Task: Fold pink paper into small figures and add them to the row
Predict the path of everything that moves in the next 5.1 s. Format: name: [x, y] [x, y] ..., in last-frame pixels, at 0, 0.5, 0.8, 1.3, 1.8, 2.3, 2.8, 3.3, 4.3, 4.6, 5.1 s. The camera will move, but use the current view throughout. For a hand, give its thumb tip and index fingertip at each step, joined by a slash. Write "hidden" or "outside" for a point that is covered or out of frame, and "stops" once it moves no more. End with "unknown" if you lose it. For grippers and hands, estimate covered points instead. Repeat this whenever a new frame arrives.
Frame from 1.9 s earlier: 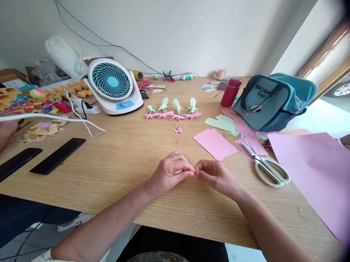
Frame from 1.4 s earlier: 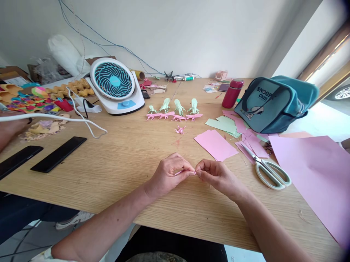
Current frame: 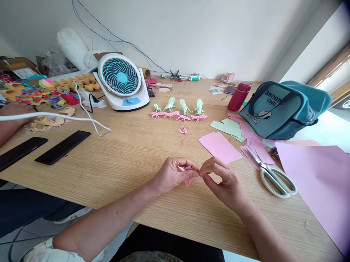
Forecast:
pink folded paper figure: [189, 177] [189, 172] [190, 172] [190, 182] [190, 184] [190, 186] [192, 186] [191, 186] [187, 172] [196, 172] [197, 173]
left hand: [202, 175]/[199, 174] [198, 172]/[198, 173] [198, 171]/[198, 173] [201, 172]/[195, 173] [199, 170]/[195, 173] [198, 168]/[196, 174] [198, 168]/[196, 174] [199, 169]/[197, 173] [197, 171]/[194, 174] stops
right hand: [204, 174]/[200, 177] [201, 173]/[200, 175] [201, 172]/[200, 174] [200, 172]/[200, 175] [197, 172]/[197, 172] [198, 170]/[198, 174] [199, 168]/[199, 168] [198, 172]/[198, 174] [200, 174]/[198, 176] [200, 172]/[199, 176] [198, 172]/[199, 178]

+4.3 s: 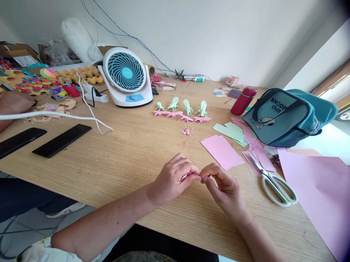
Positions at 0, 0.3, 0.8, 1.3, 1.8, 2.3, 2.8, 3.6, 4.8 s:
pink folded paper figure: [190, 175] [200, 176] [200, 177] [198, 176] [197, 175] [192, 176] [191, 173] [198, 174] [200, 171]
left hand: [201, 175]/[197, 178] [200, 175]/[199, 177] [199, 175]/[200, 179] [198, 175]/[196, 179] [196, 173]/[193, 179] [197, 174]/[194, 180] [202, 172]/[198, 177] [200, 165]/[201, 161] [201, 170]/[195, 175]
right hand: [204, 178]/[202, 179] [203, 176]/[203, 179] [201, 175]/[202, 181] [200, 175]/[201, 181] [201, 177]/[200, 179] [202, 174]/[202, 180] [190, 181]/[193, 185] [196, 173]/[197, 181] [201, 172]/[202, 174]

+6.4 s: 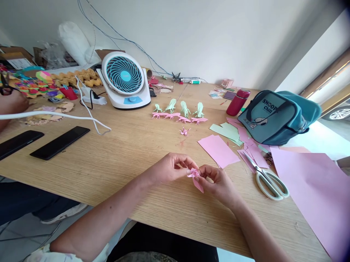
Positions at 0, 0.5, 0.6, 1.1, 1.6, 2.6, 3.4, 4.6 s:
pink folded paper figure: [196, 178] [194, 184] [194, 184] [195, 181] [198, 173] [198, 173] [198, 171] [196, 178]
left hand: [195, 172]/[198, 172] [195, 182]/[194, 181] [195, 181]/[194, 180] [196, 177]/[192, 171] [196, 162]/[196, 166] [199, 169]/[197, 171] [194, 169]/[193, 173] [197, 170]/[200, 171]
right hand: [193, 175]/[196, 182] [190, 183]/[195, 188] [190, 183]/[195, 187] [191, 178]/[198, 184] [200, 171]/[202, 176] [198, 171]/[199, 181] [195, 173]/[194, 177] [198, 172]/[195, 180]

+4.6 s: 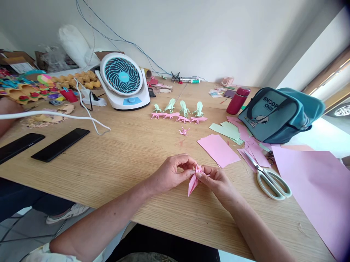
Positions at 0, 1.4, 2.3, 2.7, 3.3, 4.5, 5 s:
pink folded paper figure: [195, 178] [199, 172] [199, 169] [200, 172] stops
left hand: [196, 171]/[198, 171] [191, 169]/[194, 170] [193, 164]/[194, 173] [196, 169]/[193, 175] [194, 171]/[191, 176] [197, 173]/[193, 176] [198, 173]/[193, 174]
right hand: [196, 172]/[194, 181] [196, 172]/[195, 174] [201, 170]/[200, 173] [199, 173]/[196, 173] [197, 175]/[195, 176] stops

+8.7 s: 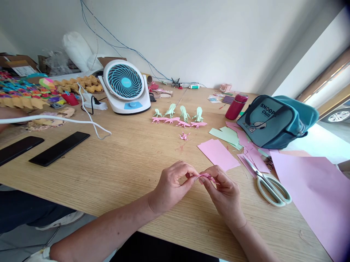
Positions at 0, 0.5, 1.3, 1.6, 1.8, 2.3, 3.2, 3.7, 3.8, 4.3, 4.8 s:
left hand: [196, 176]/[199, 179] [196, 176]/[198, 180] [197, 176]/[199, 179] [196, 176]/[198, 176] [196, 176]/[198, 178] [194, 177]/[197, 174] [203, 178]/[200, 179] [199, 177]/[199, 180] [198, 177]/[199, 181] [192, 180]/[193, 183] [191, 180]/[193, 182]

